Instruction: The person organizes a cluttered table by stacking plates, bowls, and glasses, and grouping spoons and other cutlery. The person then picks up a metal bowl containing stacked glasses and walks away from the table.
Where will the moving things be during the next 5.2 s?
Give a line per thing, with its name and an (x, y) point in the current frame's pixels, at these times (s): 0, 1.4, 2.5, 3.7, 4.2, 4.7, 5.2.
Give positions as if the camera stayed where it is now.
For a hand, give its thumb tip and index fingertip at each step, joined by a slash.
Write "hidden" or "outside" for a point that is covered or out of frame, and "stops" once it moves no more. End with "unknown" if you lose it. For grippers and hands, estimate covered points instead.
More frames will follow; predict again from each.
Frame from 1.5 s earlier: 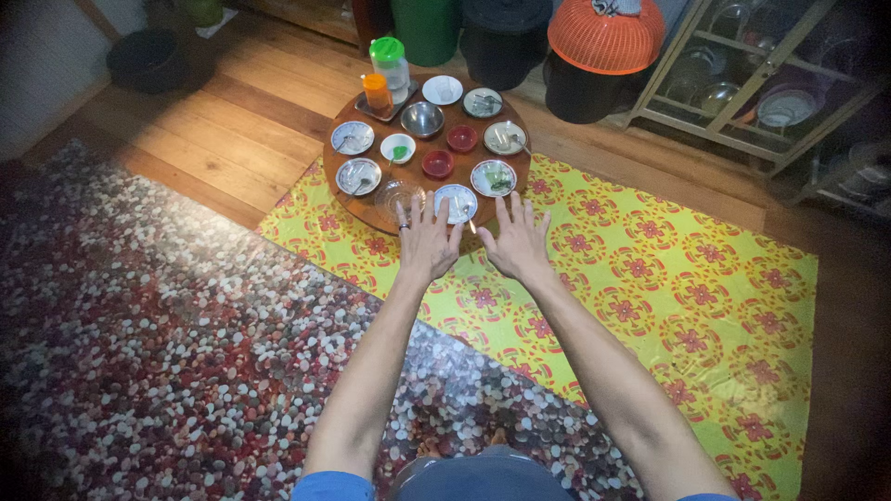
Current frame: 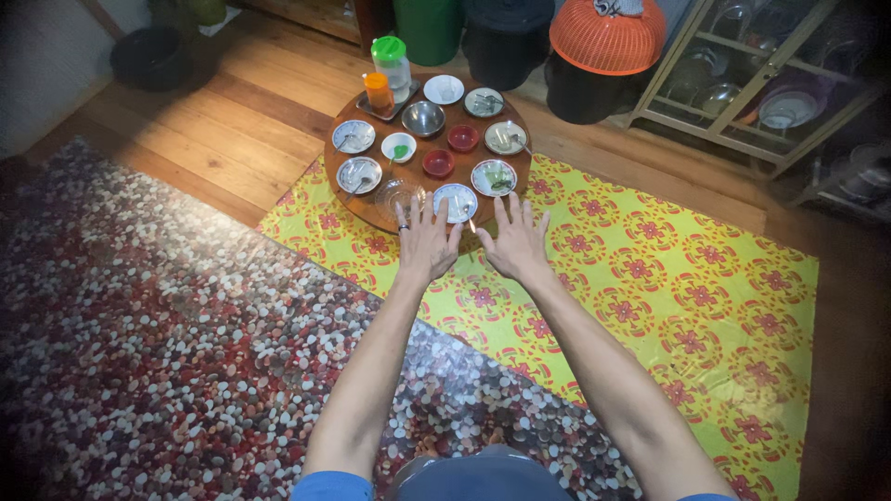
metal spoon: (468, 218) (468, 218) (468, 218) (468, 218) (468, 218) (468, 218) (471, 200)
left hand: (459, 226)/(441, 197) (414, 207)/(396, 177) (391, 154)/(384, 135) (409, 186)/(408, 182) (416, 205)/(408, 208) (415, 212)/(414, 219) (427, 206)/(430, 208)
right hand: (480, 232)/(501, 196) (444, 215)/(463, 178) (437, 153)/(454, 134) (454, 180)/(470, 171) (460, 205)/(460, 214) (461, 210)/(459, 215) (466, 204)/(470, 211)

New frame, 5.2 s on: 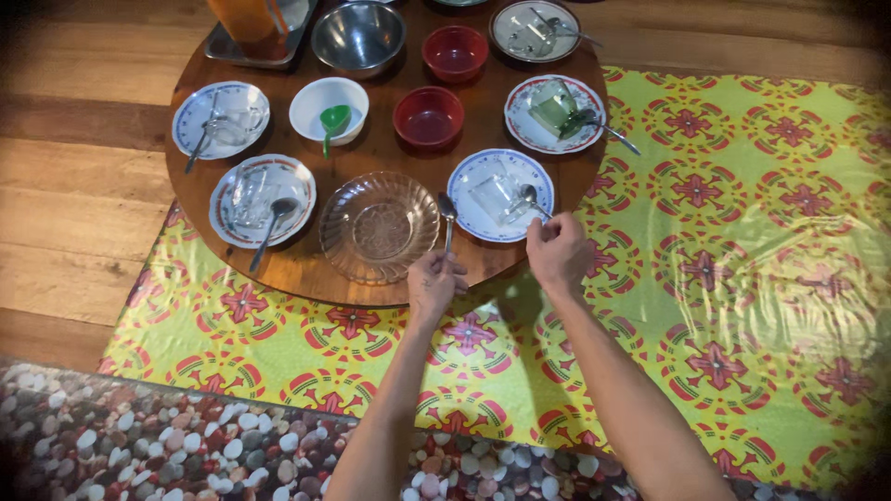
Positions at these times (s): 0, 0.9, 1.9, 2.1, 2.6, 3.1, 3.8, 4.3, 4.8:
metal spoon: (448, 223) (540, 191) (584, 172) (582, 171) (569, 195) (579, 194) (646, 202) (601, 164) (471, 180)
metal spoon: (537, 206) (575, 184) (587, 183) (588, 183) (578, 192) (592, 193) (662, 219) (620, 184) (489, 195)
clear glass mug: (496, 193) (496, 193) (501, 180) (503, 179) (507, 172) (488, 165) (480, 172) (491, 180) (502, 187)
white deep plate with blue rim: (500, 195) (500, 195) (500, 195) (500, 195) (512, 187) (525, 190) (582, 196) (525, 170) (408, 208)
left hand: (451, 254)/(455, 255) (545, 222)/(548, 227) (526, 176)/(507, 202) (531, 177)/(512, 206) (530, 176)/(486, 181) (511, 185)/(471, 180) (498, 186)/(458, 169) (457, 213)/(449, 194) (371, 250)/(384, 246)
right hand: (537, 221)/(548, 232) (569, 214)/(562, 216) (575, 200)/(566, 206) (574, 201)/(569, 208) (558, 198)/(552, 217) (560, 206)/(560, 221) (620, 224)/(614, 232) (572, 198)/(568, 210) (457, 219)/(454, 225)

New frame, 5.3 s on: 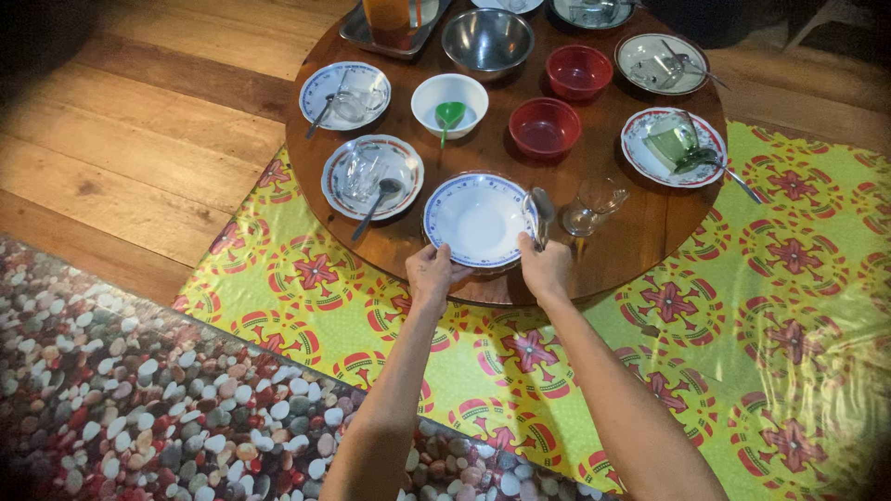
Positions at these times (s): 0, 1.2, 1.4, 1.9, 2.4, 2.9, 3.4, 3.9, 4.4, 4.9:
metal spoon: (533, 220) (532, 214) (527, 212) (503, 214) (505, 195) (508, 154) (531, 140) (534, 149) (548, 123) (546, 128)
metal spoon: (543, 218) (553, 219) (544, 221) (524, 224) (526, 190) (520, 147) (537, 140) (541, 149) (560, 124) (559, 127)
metal spoon: (728, 171) (728, 171) (728, 171) (728, 171) (728, 171) (728, 171) (728, 171) (728, 171) (728, 171) (737, 143)
left hand: (446, 246)/(454, 246) (446, 247)/(441, 270) (449, 245)/(436, 261) (506, 228)/(506, 238) (497, 219)/(501, 226) (514, 185)/(517, 198) (544, 144)/(548, 156) (551, 145)/(553, 163) (591, 119)/(575, 135) (692, 122)/(679, 130)
right hand: (520, 234)/(524, 251) (540, 240)/(529, 247) (536, 241)/(526, 247) (520, 245)/(506, 249) (514, 202)/(500, 206) (513, 155)/(495, 165) (602, 127)/(591, 137) (631, 139)/(620, 146) (670, 134)/(659, 142) (741, 132)/(735, 136)

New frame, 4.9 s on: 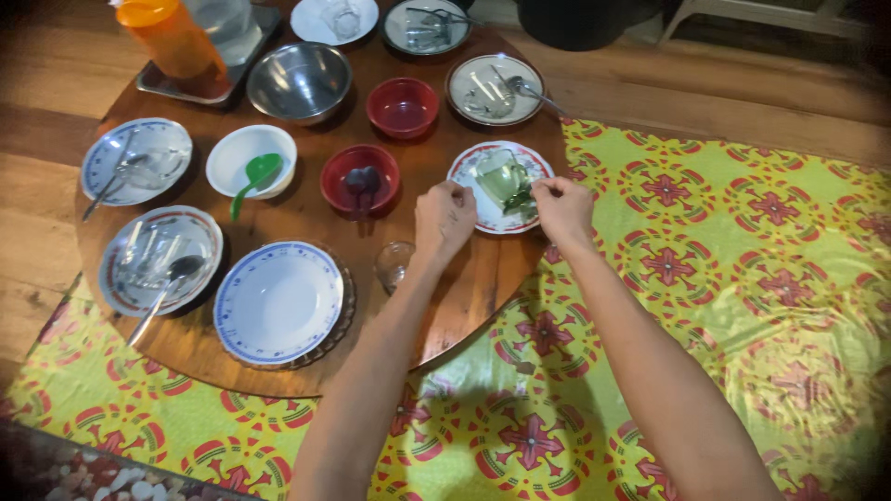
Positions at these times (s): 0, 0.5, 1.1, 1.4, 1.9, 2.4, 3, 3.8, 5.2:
clear glass mug: (397, 266) (397, 266) (397, 266) (397, 266) (397, 266) (397, 266) (401, 274) (366, 237) (360, 217)
metal spoon: (535, 196) (540, 206) (545, 184) (472, 152) (373, 195) (360, 201) (357, 200) hidden hidden
green glass mug: (503, 180) (503, 180) (503, 180) (503, 180) (503, 180) (503, 180) (493, 187) (422, 189) (402, 199)
left hand: (469, 188)/(464, 194) (521, 218)/(519, 218) (508, 213)/(502, 215) (446, 202)/(440, 206) (337, 222)/(337, 226) (343, 232)/(345, 236) (406, 311)/(378, 262) (382, 265)/(339, 235) (425, 228)/(421, 234)
right hand: (536, 185)/(536, 187) (546, 222)/(547, 222) (555, 209)/(560, 201) (497, 185)/(501, 193) (407, 208)/(402, 215) (388, 204)/(393, 220) (480, 203)/(516, 158) (408, 211)/(434, 172) (477, 206)/(491, 183)

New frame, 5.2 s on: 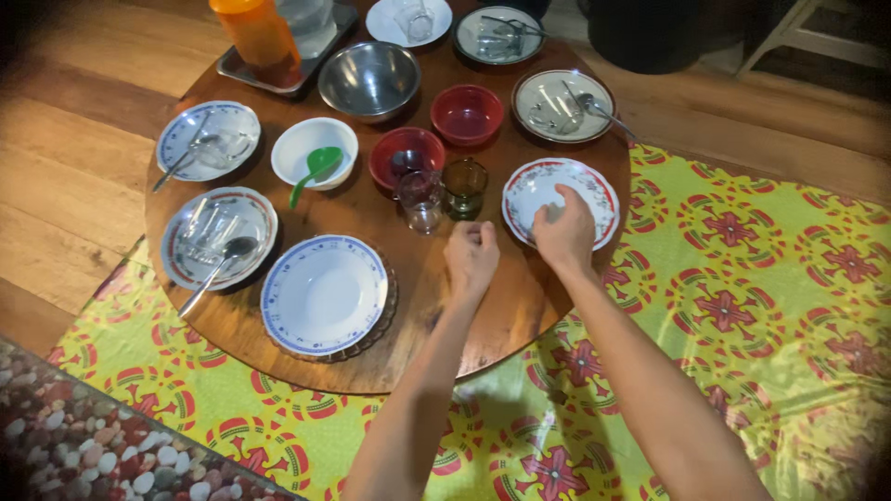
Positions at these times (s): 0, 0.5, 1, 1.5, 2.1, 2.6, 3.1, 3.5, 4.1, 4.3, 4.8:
white deep plate with red floral rim: (560, 205) (561, 207) (553, 228) (500, 282) (365, 291) (328, 298) (324, 297) (324, 299) (332, 297) (318, 298) (318, 298)
metal spoon: (221, 269) (221, 269) (221, 269) (221, 269) (221, 269) (221, 269) (221, 269) (221, 269) (221, 269) (228, 272) (252, 268)
left hand: (488, 223)/(481, 227) (532, 234)/(533, 231) (515, 253)/(520, 246) (455, 300)/(466, 297) (326, 309)/(339, 300) (284, 315)/(296, 307) (275, 316)/(284, 307) (272, 318)/(282, 306) (251, 304)/(248, 297) (217, 300)/(212, 294) (230, 298)/(237, 303)
right hand: (543, 206)/(559, 186) (567, 234)/(613, 197) (582, 237)/(602, 230) (558, 279)/(556, 289) (427, 286)/(434, 283) (393, 293)/(407, 288) (392, 294)/(405, 285) (395, 295)/(411, 286) (385, 293)/(410, 280) (361, 284)/(381, 272) (256, 300)/(269, 289)

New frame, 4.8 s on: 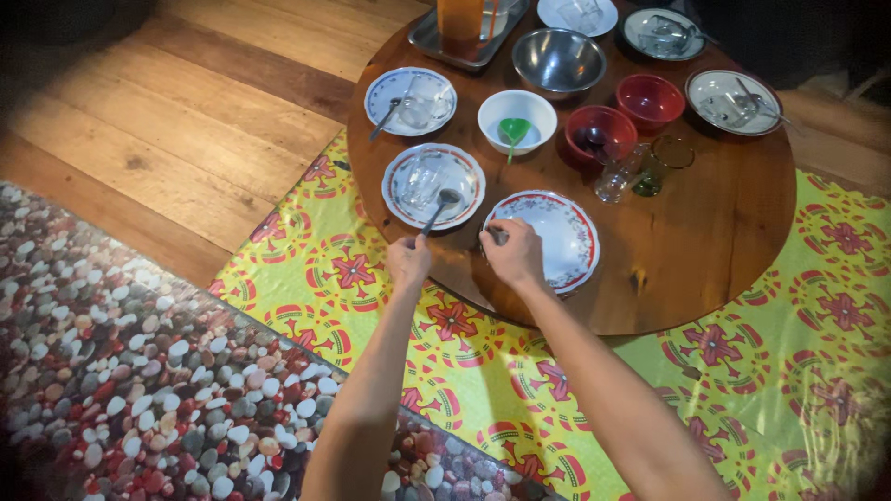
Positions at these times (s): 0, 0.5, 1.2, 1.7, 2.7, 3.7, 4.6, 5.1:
metal spoon: (437, 213) (457, 205) (565, 157) (583, 142) (591, 141) stops
clear drinking glass: (422, 182) (422, 182) (422, 182) (422, 182) (419, 179) (515, 168) (664, 193) (669, 192)
left hand: (421, 236)/(419, 244) (436, 238)/(440, 240) (553, 175)/(550, 170) (587, 156)/(584, 145) (451, 184)/(440, 171) (518, 184)/(500, 162) (603, 205)/(588, 184) (589, 206)/(575, 184)
right hand: (482, 233)/(489, 226) (471, 225)/(476, 227) (584, 177)/(586, 173) (593, 181)/(594, 170) (502, 191)/(506, 177) (540, 175)/(562, 163) (655, 202)/(695, 189) (652, 202)/(699, 190)

